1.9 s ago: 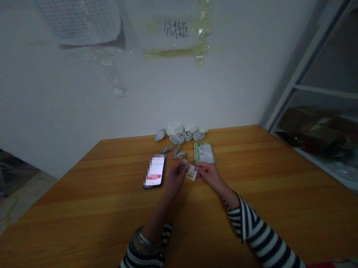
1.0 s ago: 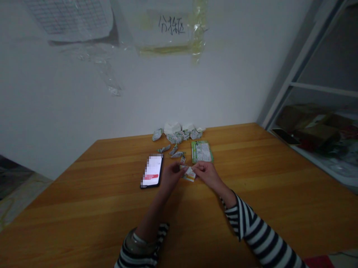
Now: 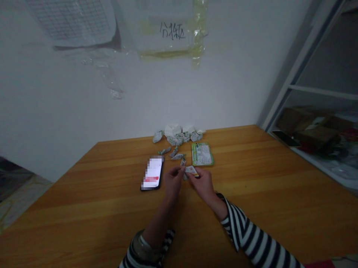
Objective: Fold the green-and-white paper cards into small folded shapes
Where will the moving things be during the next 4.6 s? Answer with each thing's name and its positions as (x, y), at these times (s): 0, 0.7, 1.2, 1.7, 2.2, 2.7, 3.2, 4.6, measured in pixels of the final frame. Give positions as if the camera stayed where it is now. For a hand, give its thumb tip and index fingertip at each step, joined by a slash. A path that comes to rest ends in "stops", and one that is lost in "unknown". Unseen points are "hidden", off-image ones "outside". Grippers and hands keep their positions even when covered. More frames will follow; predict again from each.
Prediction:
folded green-and-white paper card: (191, 172) (191, 167) (189, 165) (190, 167) (189, 164) (189, 164) (189, 165) (194, 164)
left hand: (185, 169)/(185, 169) (186, 164)/(193, 170) (186, 165)/(188, 162) (189, 168)/(192, 168) (185, 165)/(186, 162) (184, 166)/(186, 163) (184, 166)/(185, 163) (188, 165)/(190, 171)
right hand: (187, 173)/(186, 173) (197, 171)/(190, 168) (191, 169)/(189, 169) (194, 165)/(194, 168) (192, 167)/(192, 168) (192, 168)/(192, 168) (192, 168)/(191, 169) (195, 166)/(202, 164)

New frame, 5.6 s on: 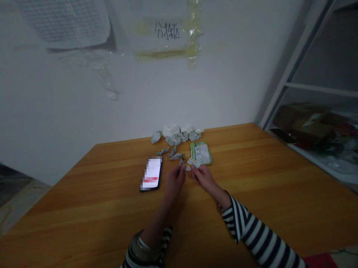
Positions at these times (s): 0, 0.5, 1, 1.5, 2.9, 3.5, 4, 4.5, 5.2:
folded green-and-white paper card: (192, 164) (196, 166) (189, 174) (188, 173) (189, 177) (187, 174) (189, 168) (189, 166) (190, 165)
left hand: (186, 166)/(185, 176) (189, 167)/(188, 177) (190, 170)/(188, 175) (187, 175)/(188, 170) (189, 173)/(189, 178) (188, 170)/(187, 173) (189, 169)/(189, 170) (187, 166)/(186, 167) (188, 166)/(190, 164)
right hand: (192, 165)/(194, 180) (190, 167)/(192, 175) (189, 174)/(194, 183) (192, 171)/(193, 171) (190, 169)/(193, 175) (192, 170)/(191, 174) (191, 169)/(192, 167) (190, 167)/(194, 170) (191, 173)/(186, 170)

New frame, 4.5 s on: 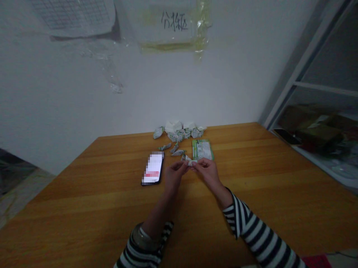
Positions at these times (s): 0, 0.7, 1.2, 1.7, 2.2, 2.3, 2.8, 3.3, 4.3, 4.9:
left hand: (189, 162)/(188, 163) (190, 162)/(192, 160) (196, 168)/(198, 163) (196, 167)/(199, 166) (196, 174)/(198, 164) (195, 172)/(196, 162) (190, 164)/(191, 167) (190, 167)/(190, 159) (192, 169)/(191, 161) (186, 163)/(188, 162)
right hand: (192, 163)/(196, 167) (193, 169)/(187, 166) (194, 162)/(193, 155) (194, 162)/(190, 160) (193, 166)/(189, 157) (194, 168)/(190, 155) (198, 162)/(196, 153) (194, 170)/(191, 157) (195, 164)/(193, 162) (197, 161)/(196, 158)

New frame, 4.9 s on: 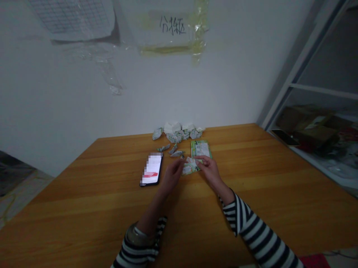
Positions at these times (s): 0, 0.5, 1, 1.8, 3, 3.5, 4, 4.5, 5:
folded green-and-white paper card: (190, 166) (188, 166) (188, 165) (193, 167) (188, 168) (183, 168) (186, 171) (185, 170) (189, 168)
left hand: (185, 164)/(187, 163) (187, 166)/(188, 163) (186, 168)/(185, 163) (189, 171)/(195, 167) (186, 170)/(189, 167) (184, 169)/(185, 162) (183, 163)/(185, 165) (183, 163)/(183, 164) (188, 167)/(190, 164)
right hand: (196, 162)/(194, 159) (191, 166)/(189, 164) (193, 168)/(190, 163) (198, 162)/(195, 165) (189, 170)/(188, 160) (188, 172)/(183, 167) (194, 170)/(186, 170) (187, 170)/(187, 167) (188, 171)/(190, 161)

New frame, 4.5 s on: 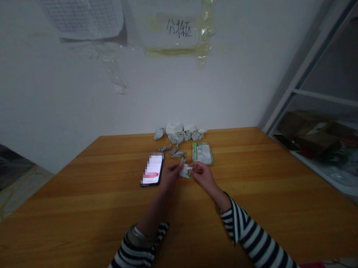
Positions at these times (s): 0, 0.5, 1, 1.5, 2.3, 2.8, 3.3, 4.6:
folded green-and-white paper card: (186, 171) (190, 169) (191, 170) (192, 168) (192, 172) (192, 174) (193, 171) (191, 170)
left hand: (184, 164)/(184, 165) (190, 169)/(192, 165) (187, 175)/(189, 175) (191, 170)/(188, 161) (191, 174)/(195, 165) (190, 173)/(193, 167) (192, 173)/(196, 163) (189, 172)/(192, 171)
right hand: (189, 172)/(188, 168) (190, 173)/(192, 162) (192, 173)/(190, 164) (192, 169)/(191, 168) (193, 168)/(191, 163) (191, 171)/(192, 168) (193, 169)/(195, 165) (195, 169)/(192, 168)

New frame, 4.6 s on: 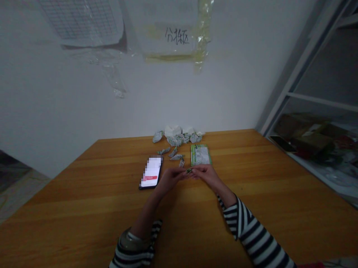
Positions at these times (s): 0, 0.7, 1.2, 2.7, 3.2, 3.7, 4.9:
left hand: (188, 174)/(191, 173) (186, 174)/(188, 167) (187, 175)/(189, 170) (188, 175)/(189, 180) (189, 171)/(188, 179) (185, 170)/(185, 178) (179, 164)/(188, 166)
right hand: (193, 171)/(190, 170) (192, 173)/(190, 169) (192, 174)/(192, 172) (194, 169)/(194, 166) (195, 167)/(195, 165) (193, 168)/(193, 166) (191, 173)/(189, 162)

